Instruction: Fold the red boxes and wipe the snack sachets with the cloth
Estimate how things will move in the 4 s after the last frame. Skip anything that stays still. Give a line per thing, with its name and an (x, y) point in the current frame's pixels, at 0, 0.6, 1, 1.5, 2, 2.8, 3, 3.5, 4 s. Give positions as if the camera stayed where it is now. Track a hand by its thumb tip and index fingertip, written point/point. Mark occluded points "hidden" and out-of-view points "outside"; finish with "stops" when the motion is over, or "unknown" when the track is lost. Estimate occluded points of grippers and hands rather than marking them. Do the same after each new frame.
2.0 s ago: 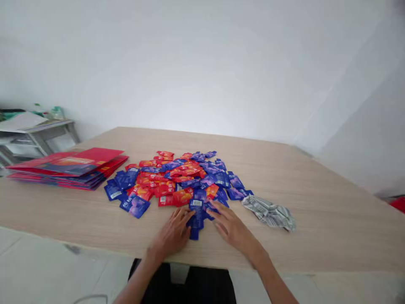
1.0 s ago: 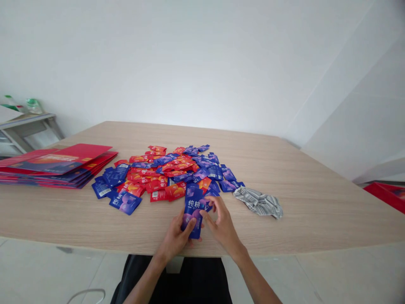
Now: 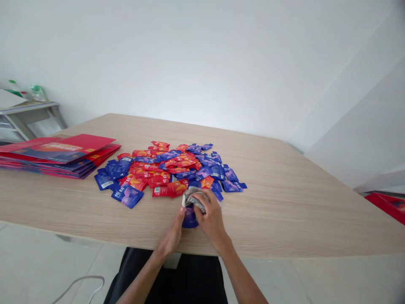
grey striped cloth: (195, 199) (192, 201) (197, 196) (197, 204) (246, 215) (251, 220) stops
blue snack sachet: (187, 212) (183, 217) (185, 213) (187, 217) (189, 209) (214, 199) (241, 185) (236, 189) (254, 190)
bunch of blue snack sachets: (211, 187) (211, 187) (211, 187) (211, 187) (211, 187) (211, 187) (211, 187) (207, 188) (207, 174)
right hand: (198, 204)/(192, 197) (191, 208)/(184, 200) (195, 202)/(189, 195) (197, 209)/(191, 202) (230, 212)/(226, 204) (217, 200)/(218, 200) (241, 188)/(241, 184) (237, 191)/(236, 185) (255, 191)/(255, 188)

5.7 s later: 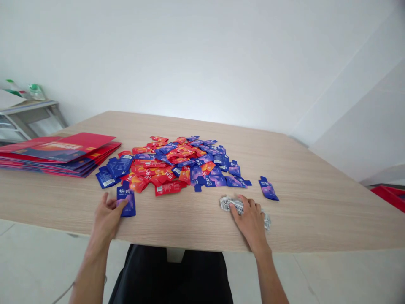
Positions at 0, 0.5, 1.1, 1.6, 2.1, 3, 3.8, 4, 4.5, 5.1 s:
grey striped cloth: (244, 210) (220, 209) (204, 201) (199, 200) (198, 203) (220, 212) stops
blue snack sachet: (126, 201) (187, 211) (196, 226) (194, 228) (191, 230) (193, 212) (266, 179) (265, 184) (268, 188) (268, 188)
left hand: (129, 198)/(113, 190) (181, 206)/(183, 199) (185, 212)/(191, 208) (183, 213)/(188, 210) (180, 216)/(185, 212) (186, 211)/(179, 201) (178, 208)/(191, 198) (179, 207)/(190, 201) (177, 212)/(186, 207) (185, 211)/(194, 226)
right hand: (233, 204)/(238, 198) (215, 209)/(212, 199) (196, 205)/(194, 201) (196, 204)/(193, 201) (195, 207)/(192, 204) (199, 220)/(204, 197) (260, 182)/(268, 174) (261, 186)/(269, 182) (234, 181)/(234, 173) (205, 185)/(202, 182)

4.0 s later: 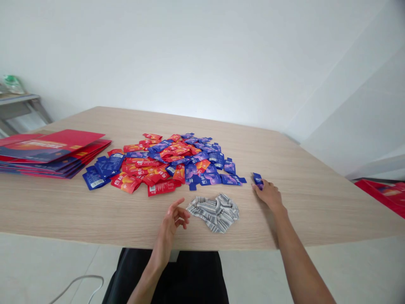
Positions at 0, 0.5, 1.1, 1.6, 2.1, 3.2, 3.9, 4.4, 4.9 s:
grey striped cloth: (215, 212) (215, 212) (215, 212) (215, 212) (215, 212) (170, 218) (191, 213) (179, 218) (185, 214)
blue snack sachet: (211, 178) (211, 178) (207, 175) (205, 183) (169, 222) (164, 200) (184, 236) (176, 200) (179, 215)
left hand: (172, 208)/(184, 201) (171, 213)/(180, 207) (179, 211)/(189, 227) (178, 211)/(181, 219) (171, 210)/(171, 211) (166, 205)/(179, 198) (180, 212)/(183, 207) (171, 210)/(170, 203) (176, 217)/(180, 212)
right hand: (255, 183)/(263, 179) (229, 179)/(229, 171) (200, 184)/(197, 180) (215, 173)/(211, 172) (189, 202)/(187, 196) (174, 222)/(173, 209) (192, 216)/(195, 204) (185, 226)/(184, 210) (189, 221)/(190, 205)

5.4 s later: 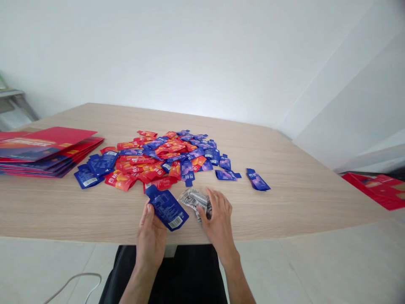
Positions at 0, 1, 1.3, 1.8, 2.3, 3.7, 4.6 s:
grey striped cloth: (197, 202) (203, 206) (203, 206) (203, 206) (195, 207) (170, 214) (187, 191)
blue snack sachet: (167, 209) (267, 174) (262, 179) (267, 183) stops
red snack sachet: (159, 183) (159, 183) (159, 183) (159, 183) (160, 187) (174, 190) (189, 206)
left hand: (150, 201)/(154, 197) (191, 212)/(184, 195) (191, 212)/(187, 197) (157, 196)/(160, 185) (155, 192)/(159, 189) (170, 210)/(173, 204) (187, 218)/(182, 198)
right hand: (201, 204)/(206, 190) (264, 174)/(268, 173) (260, 178)/(264, 178) (199, 192)/(195, 184) (202, 212)/(199, 198) (181, 223)/(177, 207) (192, 208)/(189, 194)

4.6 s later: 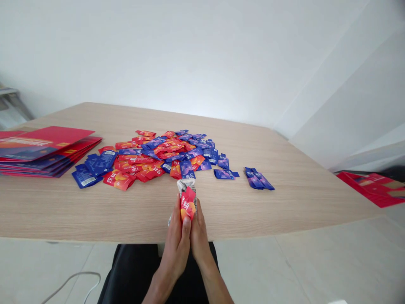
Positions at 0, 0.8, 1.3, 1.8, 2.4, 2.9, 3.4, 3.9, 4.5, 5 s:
grey striped cloth: (185, 189) (182, 211) (197, 201) (195, 203) (191, 208) (178, 208) (182, 210) (174, 215) (180, 211) (182, 219)
red snack sachet: (188, 203) (196, 186) (222, 176) (258, 176) stops
red snack sachet: (118, 180) (118, 180) (118, 180) (118, 180) (118, 180) (117, 178) (105, 186) (171, 194) (179, 193) (179, 195)
left hand: (185, 215)/(180, 197) (193, 203)/(189, 184) (195, 209)/(194, 190) (194, 211)/(195, 193) (187, 207)/(191, 193) (136, 181)/(125, 175) (108, 191)/(102, 179) (165, 214)/(161, 200) (171, 217)/(176, 207) (174, 217)/(174, 204)
right hand: (191, 206)/(188, 192) (196, 184)/(196, 183) (228, 172)/(225, 173) (260, 164)/(264, 169) (192, 219)/(197, 190) (178, 211)/(182, 195) (191, 209)/(187, 201) (182, 216)/(182, 206) (183, 214)/(181, 205) (187, 214)/(185, 205)

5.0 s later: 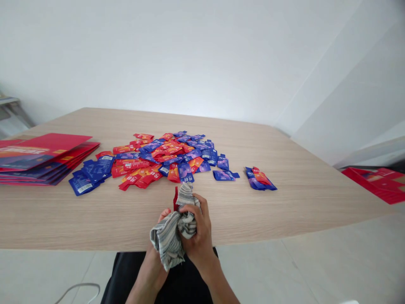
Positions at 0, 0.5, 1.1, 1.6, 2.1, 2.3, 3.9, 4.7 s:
grey striped cloth: (175, 230) (173, 245) (187, 225) (200, 221) (204, 228) (203, 228) (172, 248) (176, 241)
red snack sachet: (176, 200) (173, 204) (171, 204) (215, 175) (245, 179) stops
blue snack sachet: (225, 176) (225, 176) (225, 176) (225, 176) (225, 176) (228, 176) (167, 203) (171, 201)
left hand: (171, 224)/(172, 209) (173, 230)/(173, 226) (166, 209)/(167, 202) (215, 167)/(213, 175) (234, 179)/(236, 175) (225, 180)/(226, 174) (164, 218)/(173, 211) (164, 216)/(173, 206)
right hand: (184, 220)/(182, 212) (180, 240)/(173, 229) (195, 225)/(188, 212) (206, 219)/(201, 207) (207, 220)/(202, 205) (206, 220)/(202, 204) (171, 250)/(168, 240) (174, 238)/(171, 231)

